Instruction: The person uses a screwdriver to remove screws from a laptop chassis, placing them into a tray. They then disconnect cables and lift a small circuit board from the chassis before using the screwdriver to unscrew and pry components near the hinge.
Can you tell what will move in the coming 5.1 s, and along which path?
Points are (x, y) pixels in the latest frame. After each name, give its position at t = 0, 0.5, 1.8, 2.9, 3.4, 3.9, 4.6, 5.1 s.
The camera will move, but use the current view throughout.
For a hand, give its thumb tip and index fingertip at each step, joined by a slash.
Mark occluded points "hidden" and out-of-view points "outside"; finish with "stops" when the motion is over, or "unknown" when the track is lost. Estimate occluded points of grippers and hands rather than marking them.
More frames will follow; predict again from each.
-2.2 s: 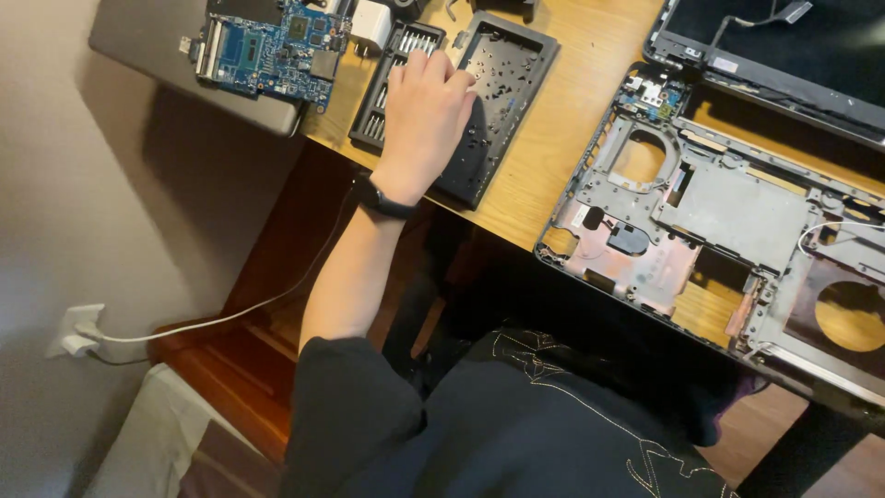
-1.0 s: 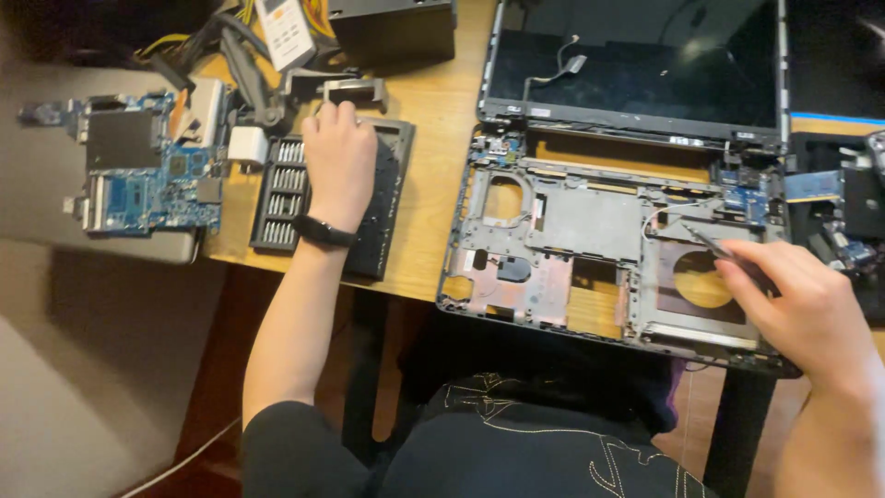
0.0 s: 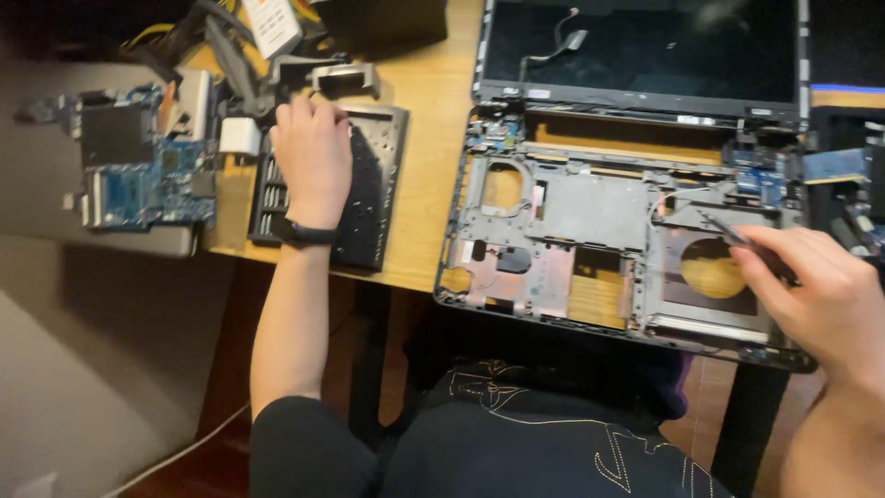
silver precision screwdriver: (754, 250) (759, 240) (766, 242) hidden hidden hidden hidden (805, 337)
left hand: (343, 123)/(335, 119) (344, 128)/(348, 122) (347, 137)/(344, 133) (350, 165)/(341, 164) (365, 171)/(359, 169) (362, 172)/(358, 166) (472, 236)/(466, 241) (600, 296)/(625, 276)
right hand: (733, 256)/(738, 233) (743, 251)/(750, 237) (747, 252)/(755, 238) unknown

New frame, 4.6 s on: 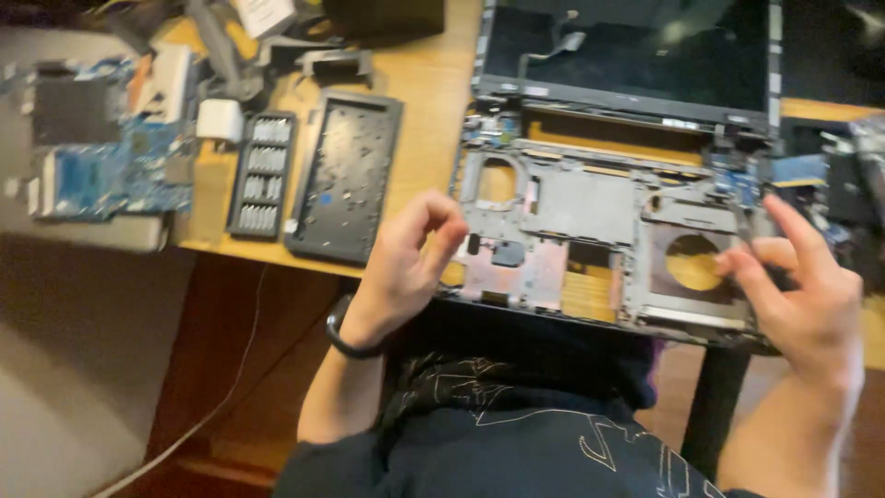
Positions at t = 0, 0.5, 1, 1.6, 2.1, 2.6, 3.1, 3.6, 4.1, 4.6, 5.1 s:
silver precision screwdriver: hidden (769, 313) (738, 329) (749, 321) (731, 322) (724, 328) (724, 339) (739, 351) (744, 347) (761, 343) (696, 173)
tiny laptop screw: hidden (614, 260) (640, 297) (638, 277) (625, 273) (624, 276) (629, 291) (642, 324) (644, 322) (639, 315) (589, 183)
left hand: (463, 223)/(457, 229) (586, 280)/(611, 260) (619, 301)/(636, 286) (610, 276)/(624, 275) (609, 269)/(625, 275) (610, 271)/(625, 275) (618, 296)/(626, 285) (634, 330)/(637, 310) (636, 330)/(641, 306) (622, 323)/(630, 285) (511, 254)/(497, 208)
right hand: (742, 248)/(759, 220) (732, 317)/(757, 266) (755, 342)/(707, 312) (763, 326)/(727, 304) (729, 316)/(710, 299) (707, 319)/(708, 301) (696, 328)/(702, 314) (719, 354)/(711, 336) (729, 354)/(715, 332) (754, 351)/(737, 326) (684, 184)/(667, 170)

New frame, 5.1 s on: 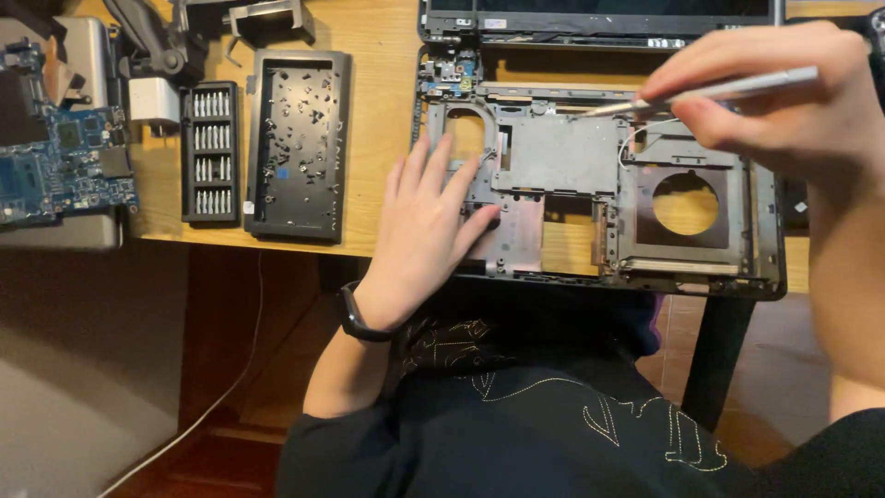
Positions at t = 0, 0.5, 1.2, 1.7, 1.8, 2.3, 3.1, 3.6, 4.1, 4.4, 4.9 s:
silver precision screwdriver: (698, 94) (530, 26) (501, 25) (495, 26) (496, 25) (479, 31) (449, 28) (440, 39) (448, 34) (452, 30) (460, 24)
tiny laptop screw: (571, 118) (466, 63) (448, 61) (442, 63) (444, 63) (439, 68) hidden hidden hidden hidden hidden
right hand: (683, 110)/(663, 93) (521, 41)/(506, 29) (497, 41)/(477, 33) (490, 39)/(475, 34) (490, 40)/(475, 35) (471, 47)/(464, 28) (449, 33)/(458, 19) (449, 44)/(456, 33) (446, 47)/(460, 33) (451, 46)/(468, 33) (454, 40)/(466, 19)

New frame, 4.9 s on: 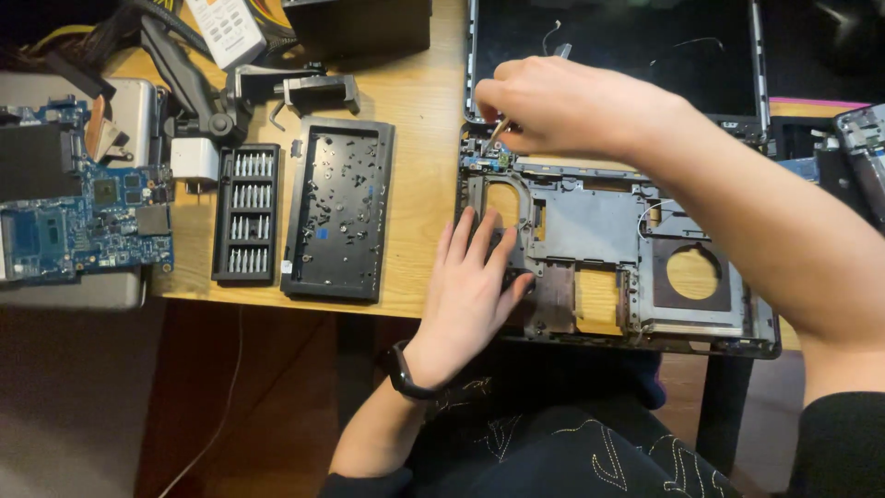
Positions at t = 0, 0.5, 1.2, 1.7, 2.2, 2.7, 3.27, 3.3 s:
silver precision screwdriver: (503, 125) (492, 134) (496, 128) (496, 127) (492, 140) (492, 137) (485, 145) (484, 146)
left hand: (520, 274)/(505, 224) (514, 254)/(496, 202) stops
right hand: (498, 137)/(507, 120) (498, 143)/(501, 130) (485, 142)/(497, 128) (485, 148)/(499, 124) stops

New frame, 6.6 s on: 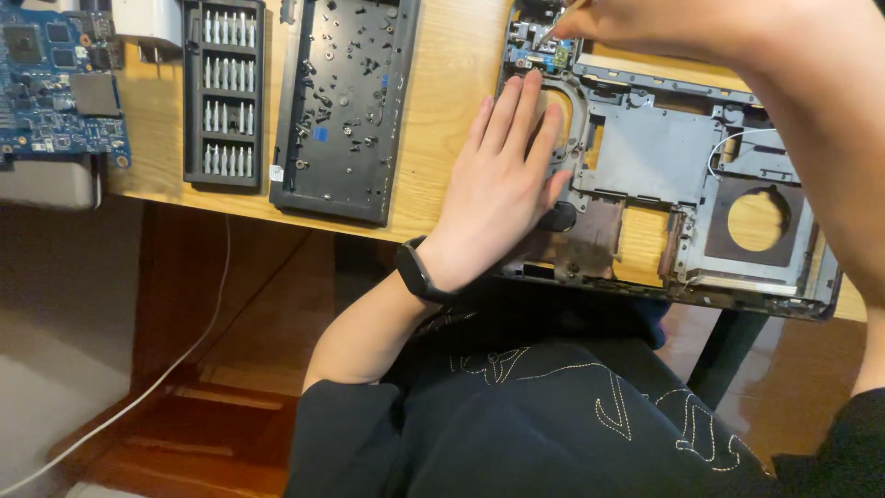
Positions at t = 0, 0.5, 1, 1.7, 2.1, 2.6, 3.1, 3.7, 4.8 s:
silver precision screwdriver: hidden hidden (591, 17) (775, 274) (753, 273) (765, 276) (755, 203) (737, 195) (738, 199)
left hand: (560, 174)/(551, 101) (561, 170)/(548, 102) (559, 172)/(548, 105) (618, 301)/(656, 248) (609, 279)/(651, 244) (607, 284)/(639, 255) (324, 66)/(317, 52) (309, 29)/(305, 11) (325, 73)/(311, 63)

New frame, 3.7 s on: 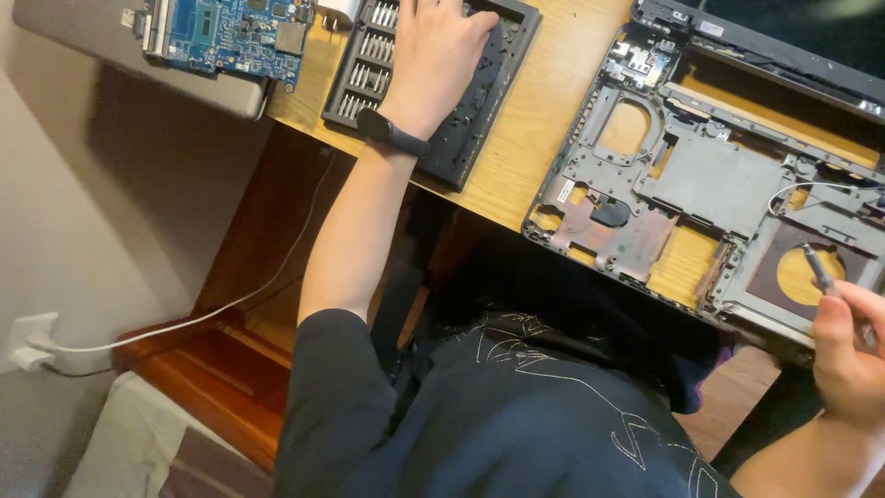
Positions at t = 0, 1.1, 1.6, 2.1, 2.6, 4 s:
silver precision screwdriver: (837, 292) (837, 296) (844, 299) (840, 308) (831, 320) (796, 361)
left hand: (485, 34)/(488, 19) (485, 68)/(479, 57) (480, 50)/(466, 51) (497, 75)/(499, 61) (583, 118)/(598, 104) (727, 308)/(745, 296)
right hand: (827, 311)/(831, 304) (831, 314)/(836, 306) (836, 311)/(837, 300) (837, 324)/(841, 315) (831, 314)/(843, 313) (773, 357)/(802, 337)

